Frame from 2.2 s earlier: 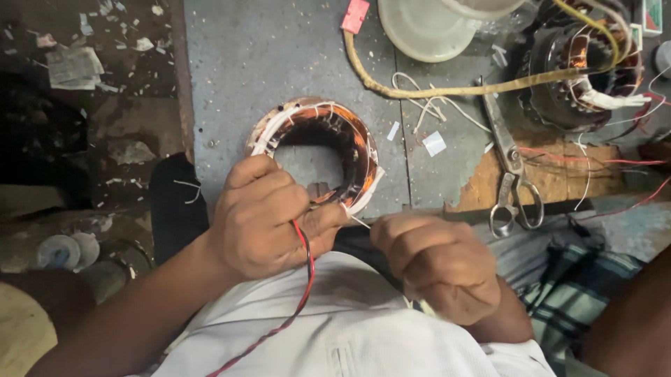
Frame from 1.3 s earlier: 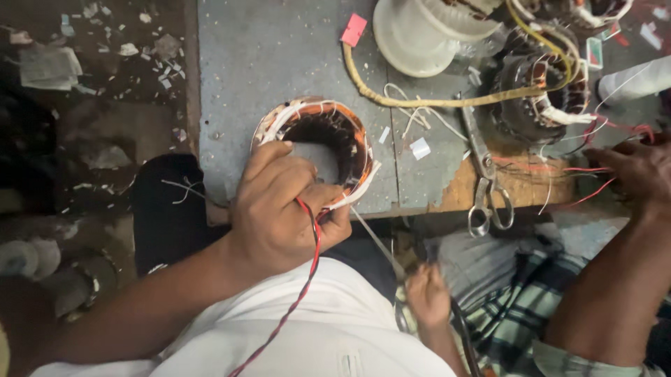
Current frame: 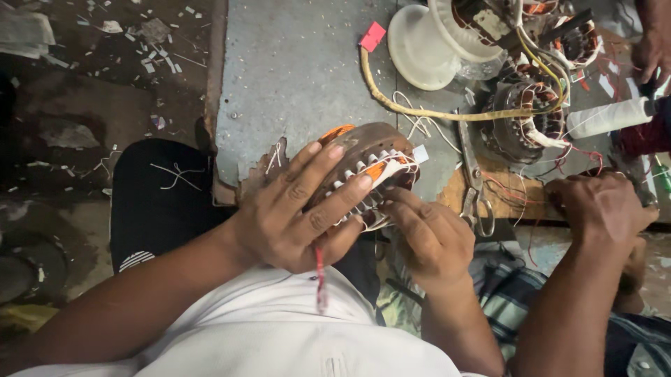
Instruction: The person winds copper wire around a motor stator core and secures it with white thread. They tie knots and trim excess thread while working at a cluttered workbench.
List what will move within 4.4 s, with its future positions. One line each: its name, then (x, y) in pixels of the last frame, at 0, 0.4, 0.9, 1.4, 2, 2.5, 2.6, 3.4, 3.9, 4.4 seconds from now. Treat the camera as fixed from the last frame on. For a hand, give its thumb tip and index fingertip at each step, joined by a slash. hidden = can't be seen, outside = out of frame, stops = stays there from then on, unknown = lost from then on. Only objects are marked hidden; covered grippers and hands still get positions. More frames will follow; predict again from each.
copper-wound stator with red and black leads: (359, 173) (364, 170) (351, 151) (343, 148) (337, 149) (344, 154) (342, 155) (381, 175) (389, 178) (401, 179)
white lacing thread: (377, 222) (376, 225) (374, 229) (380, 249) (351, 235) (362, 223) (355, 224) (389, 240) (389, 266) (392, 246)
left hand: (352, 221)/(354, 203) (343, 214)/(356, 171) (362, 197)/(324, 178) (354, 192)/(317, 177) (353, 188)/(314, 176) (339, 207)/(304, 166) (339, 208)/(306, 169) (358, 220)/(378, 139) (385, 218)/(428, 198) (407, 236)/(461, 239)
right hand: (392, 216)/(392, 202) (377, 237)/(366, 210) (358, 239)/(380, 222) (456, 299)/(449, 298) (375, 248)/(365, 245) (424, 266)/(400, 277) (430, 271)/(411, 283) (424, 253)/(423, 246) (437, 231)/(440, 229) (397, 225)/(398, 205)

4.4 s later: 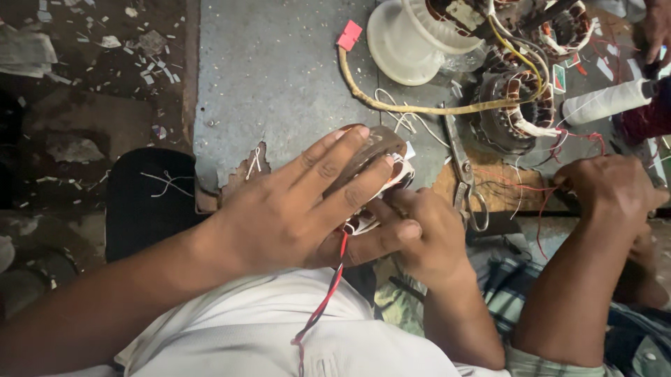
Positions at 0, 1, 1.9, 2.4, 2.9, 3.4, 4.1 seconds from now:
copper-wound stator with red and black leads: (367, 173) (319, 143) (325, 144) (326, 143) (336, 139) (327, 146) (320, 148)
white lacing thread: (374, 242) (375, 199) (358, 219) (343, 207) (311, 227) (350, 225) (353, 208)
left hand: (380, 230)/(426, 229) (320, 206)/(341, 184) (311, 201)/(328, 180) (314, 199)/(330, 177) (326, 191)/(345, 172) (326, 203)/(342, 184) (341, 213)/(331, 188)
right hand: (382, 220)/(379, 201) (452, 209)/(455, 217) (360, 212)/(376, 196) (359, 238)/(369, 228) (348, 263)/(343, 265) (344, 250)/(352, 240) (399, 258)/(396, 261)

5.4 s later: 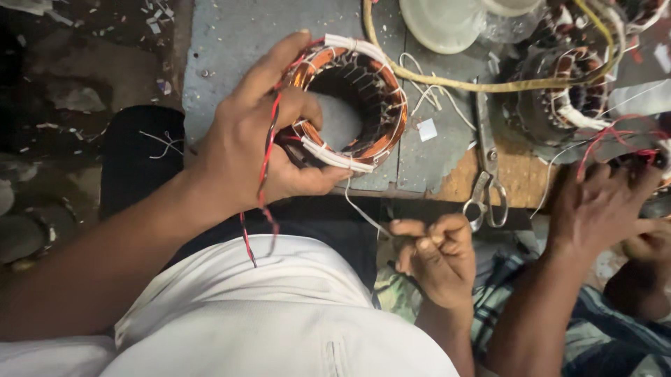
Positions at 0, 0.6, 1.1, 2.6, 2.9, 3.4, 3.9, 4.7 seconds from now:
copper-wound stator with red and black leads: (346, 105) (387, 146) (390, 145) (343, 101) (342, 104) (342, 103) (338, 95) (348, 103)
white lacing thread: (365, 214) hidden hidden (352, 188) (350, 194) (378, 204) (351, 203) (364, 199)
left hand: (339, 173)/(312, 126) (357, 206)/(327, 192) (361, 211)/(334, 188) (343, 178)/(347, 156) (349, 181)/(347, 157) (345, 179)/(339, 159) (345, 173)/(343, 151) (352, 177)/(358, 156)
right hand: (423, 243)/(430, 230) (404, 207)/(400, 192) (395, 215)/(385, 187) (359, 181)/(382, 171) (362, 176)/(374, 166) (524, 194)/(535, 186) (647, 201)/(648, 195) (356, 221)/(367, 210)

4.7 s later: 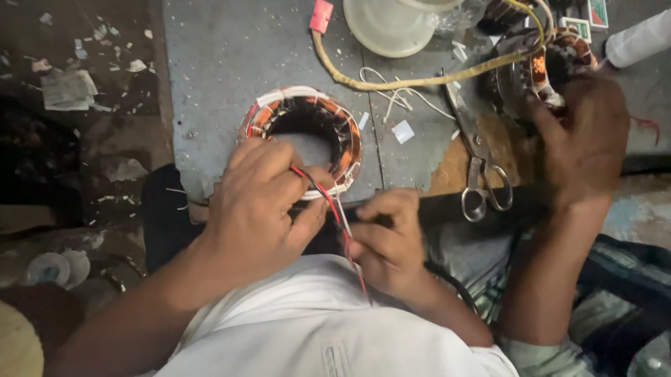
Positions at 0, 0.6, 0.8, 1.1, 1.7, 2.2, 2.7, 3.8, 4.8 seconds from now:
copper-wound stator with red and black leads: (301, 141) (314, 145) (324, 144) (330, 150) (320, 143) (343, 165) (337, 164) (313, 129) (314, 132)
white lacing thread: (344, 218) (364, 202) (375, 199) (338, 219) (420, 208) (372, 235) hidden (367, 190) (369, 194)
left hand: (322, 203)/(321, 184) (343, 202)/(335, 186) (349, 219)/(339, 180) (314, 221)/(310, 186) (324, 207)/(293, 165) (327, 218)/(308, 190) (338, 217)/(364, 190) (320, 199)/(343, 170) (306, 221)/(342, 179)
right hand: (341, 240)/(348, 228) (419, 237)/(414, 253) (435, 242)/(416, 255) (391, 268)/(377, 272) (574, 234)/(554, 223) (427, 230)/(428, 219) (407, 200)/(390, 184) (384, 220)/(388, 217) (450, 248)/(437, 258)

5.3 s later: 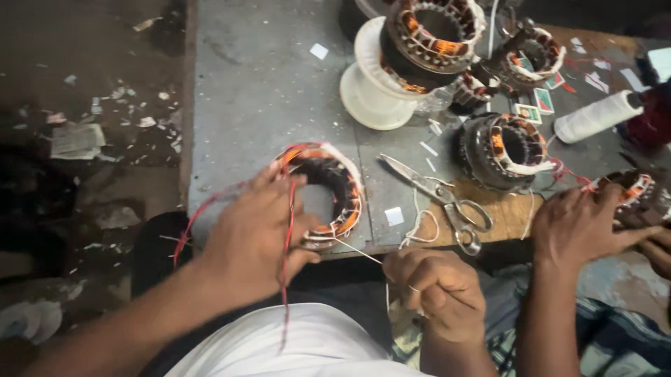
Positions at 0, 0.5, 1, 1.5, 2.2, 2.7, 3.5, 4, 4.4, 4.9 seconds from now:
copper-wound stator with red and black leads: (315, 193) (316, 193) (318, 189) (324, 200) (323, 193) (315, 186) (324, 193) (320, 199) (332, 194) (329, 194)
white lacing thread: (359, 251) (378, 255) (354, 245) (360, 251) (347, 242) (339, 236) (388, 257) (373, 256) (367, 250) (352, 247)
left hand: (310, 265)/(315, 224) (314, 240)/(306, 221) (317, 241)/(305, 206) (321, 250)/(306, 230) (324, 242)/(308, 220) (328, 235)/(314, 216) (327, 245)/(335, 233) (318, 264)/(320, 228) (319, 238)/(319, 223) (319, 233)/(317, 225)
right hand: (424, 288)/(414, 303) (485, 287)/(476, 282) (379, 247)/(385, 243) (389, 241)/(386, 233) (358, 262)/(344, 234) (338, 256)/(347, 245) (472, 301)/(466, 304) (473, 271)/(466, 277) (431, 243)/(418, 237) (378, 245)/(364, 237)

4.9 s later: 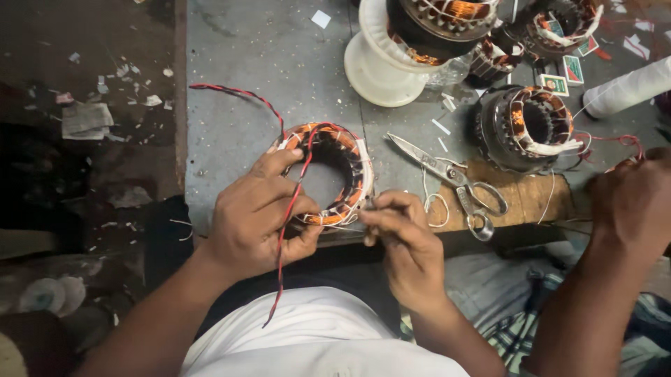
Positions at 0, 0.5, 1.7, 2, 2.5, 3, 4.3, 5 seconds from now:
white lacing thread: (352, 229) (349, 238) (347, 231) (345, 232) (339, 240) (341, 241) (345, 229) (346, 229)
right hand: (380, 227)/(365, 220) (374, 230)/(375, 223) (368, 213)/(371, 206) (363, 212)/(370, 208) (359, 215)/(363, 216) (357, 212)/(364, 214) (367, 213)/(369, 205) (363, 215)/(365, 204)

